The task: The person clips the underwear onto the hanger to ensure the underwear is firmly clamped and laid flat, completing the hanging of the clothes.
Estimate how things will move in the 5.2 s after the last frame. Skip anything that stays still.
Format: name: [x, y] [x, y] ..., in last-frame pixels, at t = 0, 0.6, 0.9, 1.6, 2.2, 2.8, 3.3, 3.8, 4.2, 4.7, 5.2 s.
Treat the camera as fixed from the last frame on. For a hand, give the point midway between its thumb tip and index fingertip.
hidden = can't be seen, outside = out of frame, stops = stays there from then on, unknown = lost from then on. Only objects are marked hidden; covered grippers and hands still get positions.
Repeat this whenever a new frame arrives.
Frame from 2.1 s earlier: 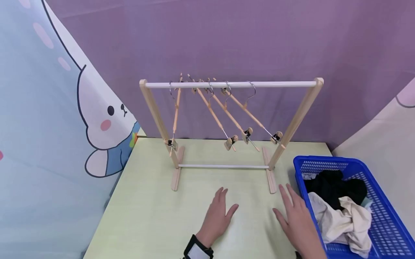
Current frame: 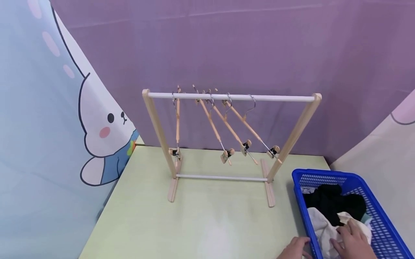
cream boxer shorts: hidden hidden hidden [338, 210] [307, 190] [272, 193] [265, 198] [260, 202] [247, 207] [234, 205] [229, 205]

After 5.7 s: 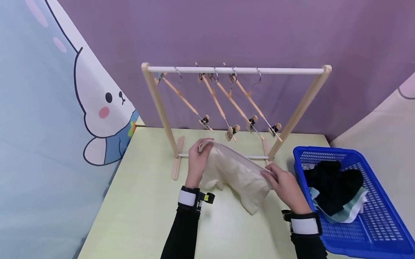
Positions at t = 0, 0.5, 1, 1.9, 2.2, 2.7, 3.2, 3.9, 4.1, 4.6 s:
cream boxer shorts: [237, 174] [233, 175] [222, 176] [229, 201] [227, 208] [217, 207] [211, 207] [224, 216] [223, 216] [222, 210]
left hand: [212, 142] [205, 150] [229, 180] [232, 193] [231, 205] [209, 192] [190, 188] [190, 179] [202, 198] [207, 204]
right hand: [262, 172] [256, 177] [237, 187] [231, 191] [229, 200] [237, 197] [254, 192] [261, 179] [248, 192] [235, 194]

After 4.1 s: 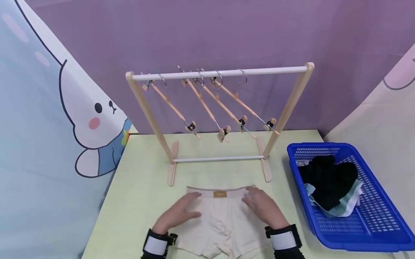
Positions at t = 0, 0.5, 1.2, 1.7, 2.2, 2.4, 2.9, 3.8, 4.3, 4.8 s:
left hand: [198, 202] [205, 207] [184, 172] [146, 140] [153, 121] [153, 120] [160, 130] [161, 132] stops
right hand: [244, 193] [232, 196] [232, 194] [232, 194] [232, 194] [232, 193] [230, 193] [255, 156] [271, 131] [264, 124]

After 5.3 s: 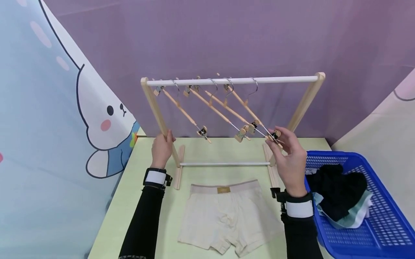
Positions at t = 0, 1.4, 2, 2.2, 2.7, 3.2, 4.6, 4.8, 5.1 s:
wooden clip hanger: [248, 109] [264, 107] [272, 100] [267, 108] [256, 129] [242, 148] [220, 173] stops
right hand: [270, 135] [288, 139] [297, 138] [294, 145] [281, 156] [266, 162] [245, 171] stops

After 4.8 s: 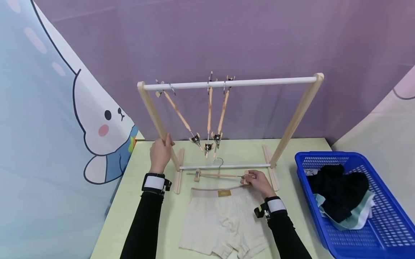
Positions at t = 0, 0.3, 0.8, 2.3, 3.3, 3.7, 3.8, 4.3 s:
cream boxer shorts: [224, 221] [224, 221] [224, 221] [224, 221] [234, 219] [234, 220] [233, 220] [236, 218]
left hand: [170, 140] [170, 140] [171, 140] [245, 166] [246, 175] [245, 174] [246, 174] [247, 170]
right hand: [245, 174] [243, 174] [244, 172] [246, 171] [248, 181] [251, 189] [252, 189] [249, 183]

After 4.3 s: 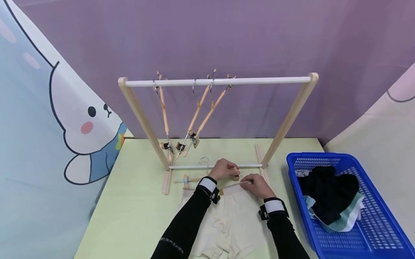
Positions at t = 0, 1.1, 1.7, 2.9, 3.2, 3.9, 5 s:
left hand: [238, 171] [238, 171] [239, 173] [204, 169] [188, 176] [186, 193] [189, 192]
right hand: [239, 184] [240, 177] [242, 175] [242, 176] [242, 176] [243, 175] [187, 185]

